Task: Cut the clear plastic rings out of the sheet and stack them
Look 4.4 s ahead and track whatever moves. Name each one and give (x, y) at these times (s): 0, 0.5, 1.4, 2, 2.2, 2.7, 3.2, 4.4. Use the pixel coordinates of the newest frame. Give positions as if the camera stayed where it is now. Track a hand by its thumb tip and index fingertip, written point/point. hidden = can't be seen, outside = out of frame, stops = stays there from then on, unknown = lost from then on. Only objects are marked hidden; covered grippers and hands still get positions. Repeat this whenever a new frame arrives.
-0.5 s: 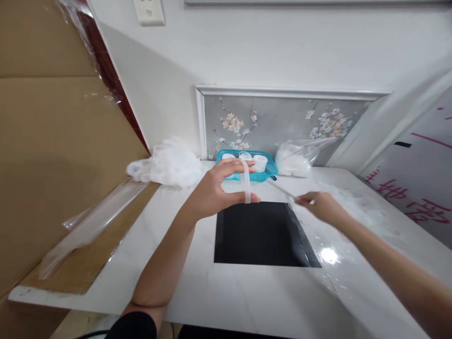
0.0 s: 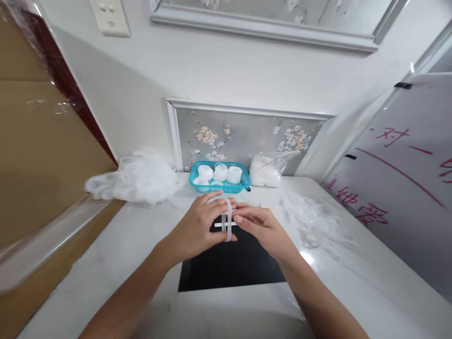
coiled translucent plastic strip: (229, 219) (269, 201) (245, 216) (243, 208) (243, 204) (245, 200) stops
short white tie strip: (224, 224) (240, 213) (231, 202) (231, 198) (231, 197) (231, 194) (234, 193) (237, 191)
left hand: (234, 236)/(237, 212) (225, 232)/(247, 228) (243, 211)/(245, 200) (232, 197)/(234, 198) (233, 193)/(237, 195) (231, 196)/(243, 190) (230, 195)/(238, 192) (234, 195)/(239, 196)
right hand: (235, 216)/(229, 218) (268, 194)/(265, 204) (235, 216)/(236, 222) (234, 209)/(231, 208) (235, 203)/(232, 205) (238, 196)/(235, 200) (240, 199)/(237, 204) (236, 201)/(233, 205)

